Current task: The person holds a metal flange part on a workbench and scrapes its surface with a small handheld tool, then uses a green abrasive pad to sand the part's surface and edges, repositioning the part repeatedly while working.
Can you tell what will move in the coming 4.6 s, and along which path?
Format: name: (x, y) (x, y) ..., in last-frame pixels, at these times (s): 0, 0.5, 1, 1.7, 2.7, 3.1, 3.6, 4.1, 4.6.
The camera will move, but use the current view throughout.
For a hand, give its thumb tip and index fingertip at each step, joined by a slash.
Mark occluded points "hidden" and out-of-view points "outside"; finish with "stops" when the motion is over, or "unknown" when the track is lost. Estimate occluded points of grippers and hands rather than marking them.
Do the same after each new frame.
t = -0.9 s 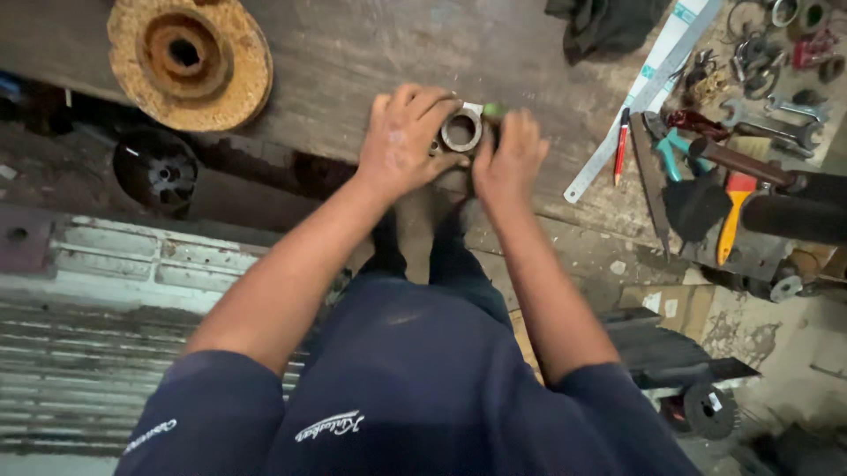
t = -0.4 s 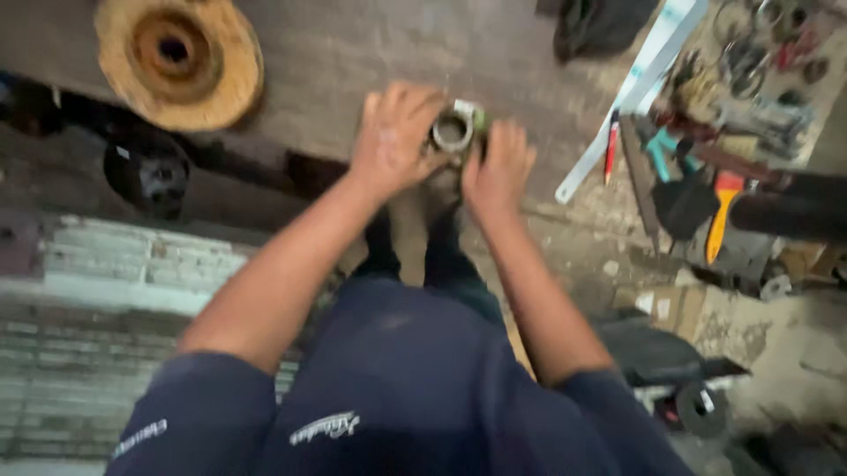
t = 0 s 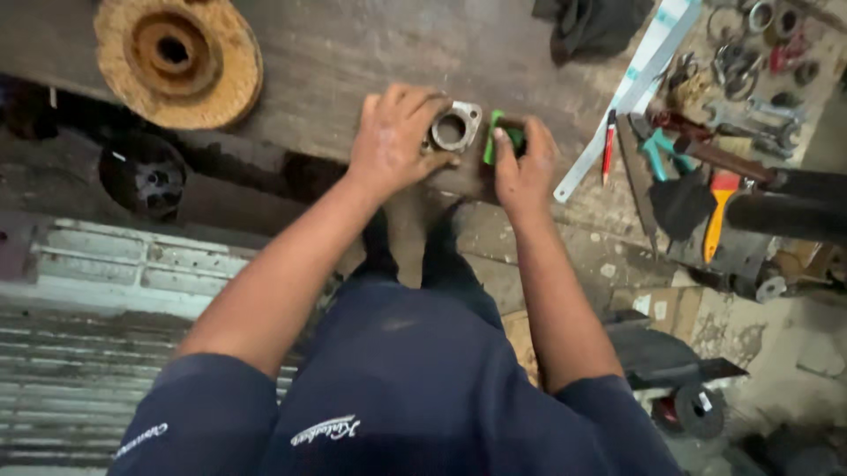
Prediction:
green abrasive pad: (502, 139) (477, 119) (477, 137) (468, 153) (527, 163) (484, 149) (480, 122) stops
left hand: (454, 166)/(447, 102) (452, 165)/(446, 103) (452, 168)/(446, 104) (450, 162)/(445, 101) (455, 160)/(435, 103) (430, 174)/(449, 93) stops
right hand: (496, 127)/(504, 118) (480, 137)/(483, 124) (477, 137)/(482, 126) (471, 141)/(486, 130) (521, 161)/(524, 154) (481, 145)/(486, 139) (476, 132)/(488, 90) (478, 136)/(494, 95) (479, 130)/(487, 97)

